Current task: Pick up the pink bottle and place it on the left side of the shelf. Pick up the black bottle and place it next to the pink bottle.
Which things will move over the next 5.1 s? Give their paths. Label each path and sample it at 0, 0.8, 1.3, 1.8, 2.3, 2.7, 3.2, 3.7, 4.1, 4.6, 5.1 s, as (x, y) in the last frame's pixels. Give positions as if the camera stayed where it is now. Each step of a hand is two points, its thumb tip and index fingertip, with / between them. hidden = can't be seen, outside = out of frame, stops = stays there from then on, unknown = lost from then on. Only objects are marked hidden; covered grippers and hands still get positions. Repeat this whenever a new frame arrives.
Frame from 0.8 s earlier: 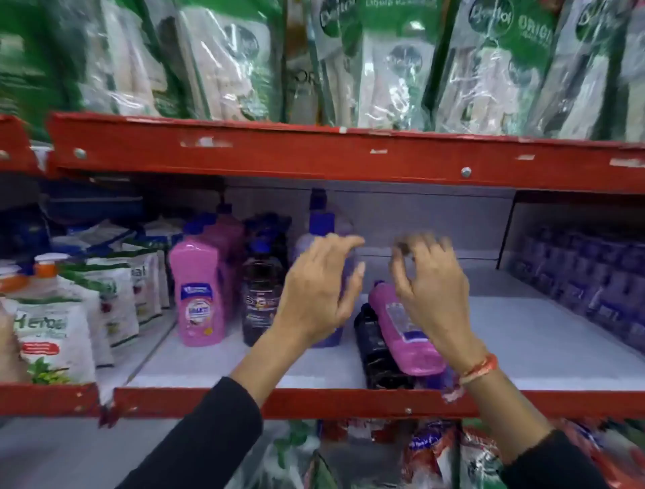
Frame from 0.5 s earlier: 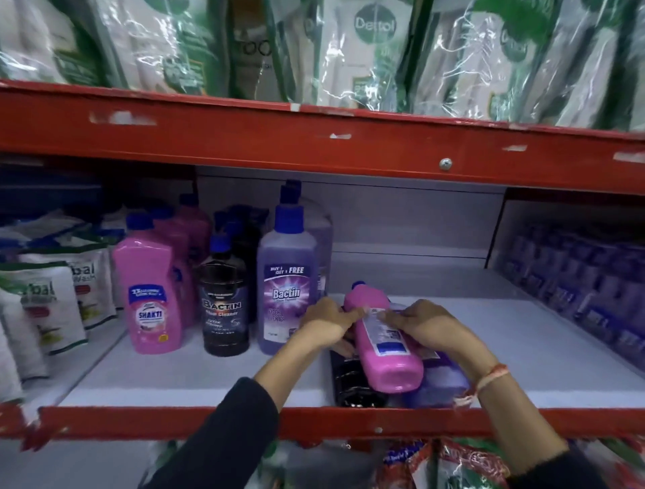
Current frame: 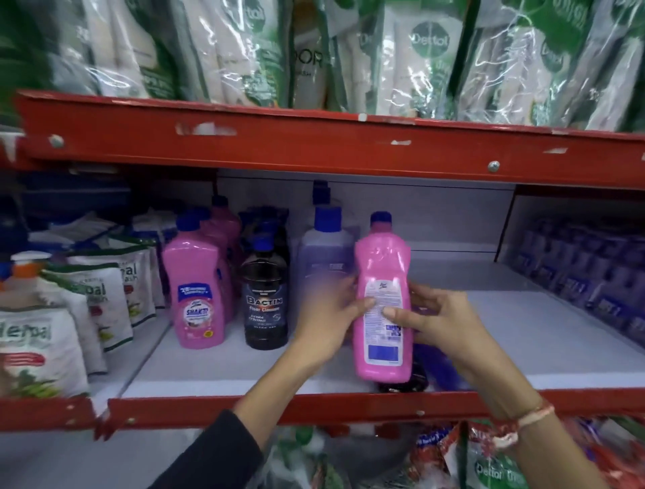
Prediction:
pink Shakti cleaner bottle: (382, 302) (182, 313) (181, 313) (170, 310) (177, 310) stops
black Bactin floor cleaner bottle: (405, 381) (405, 381) (405, 381) (405, 381) (391, 347) (387, 333) (302, 315) (268, 320) (260, 313) stops
purple Bactin floor cleaner bottle: (439, 365) (439, 365) (439, 365) (439, 365) (439, 365) (439, 365) (439, 365) (439, 365) (439, 365) (439, 365) (448, 340)
left hand: (373, 301)/(372, 279) (154, 326)/(163, 307) (180, 348)/(162, 298) (169, 342)/(133, 294) (376, 337)/(366, 354) (391, 341)/(376, 330) (293, 348)/(279, 312) (251, 335)/(250, 339) (255, 343)/(227, 287) (248, 342)/(233, 305) (423, 321)/(412, 339)
right hand: (384, 315)/(386, 289) (187, 342)/(212, 316) (177, 359)/(195, 314) (184, 350)/(204, 297) (407, 339)/(406, 333) (395, 345)/(409, 320) (309, 343)/(322, 302) (253, 358)/(272, 312) (274, 346)/(276, 309) (287, 338)/(294, 306) (441, 314)/(445, 333)

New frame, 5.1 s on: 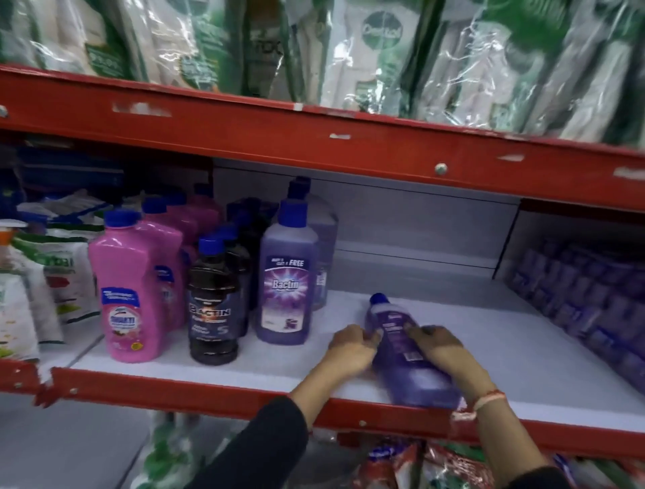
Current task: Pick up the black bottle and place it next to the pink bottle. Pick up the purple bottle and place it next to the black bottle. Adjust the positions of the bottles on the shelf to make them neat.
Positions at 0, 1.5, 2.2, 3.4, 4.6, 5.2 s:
black Bactin floor cleaner bottle: (214, 302) (214, 302) (214, 302) (214, 302) (185, 318) (182, 320)
purple Bactin floor cleaner bottle: (407, 353) (287, 305) (282, 299) stops
left hand: (384, 329)/(373, 347) (288, 335)/(253, 279) (224, 339)/(221, 308) (50, 330)/(51, 283) (136, 352)/(149, 296) (272, 334)/(246, 287)
right hand: (407, 325)/(411, 346) (293, 349)/(306, 303) (273, 338)/(294, 296) (145, 328)/(161, 287) (175, 350)/(204, 295) (297, 317)/(326, 280)

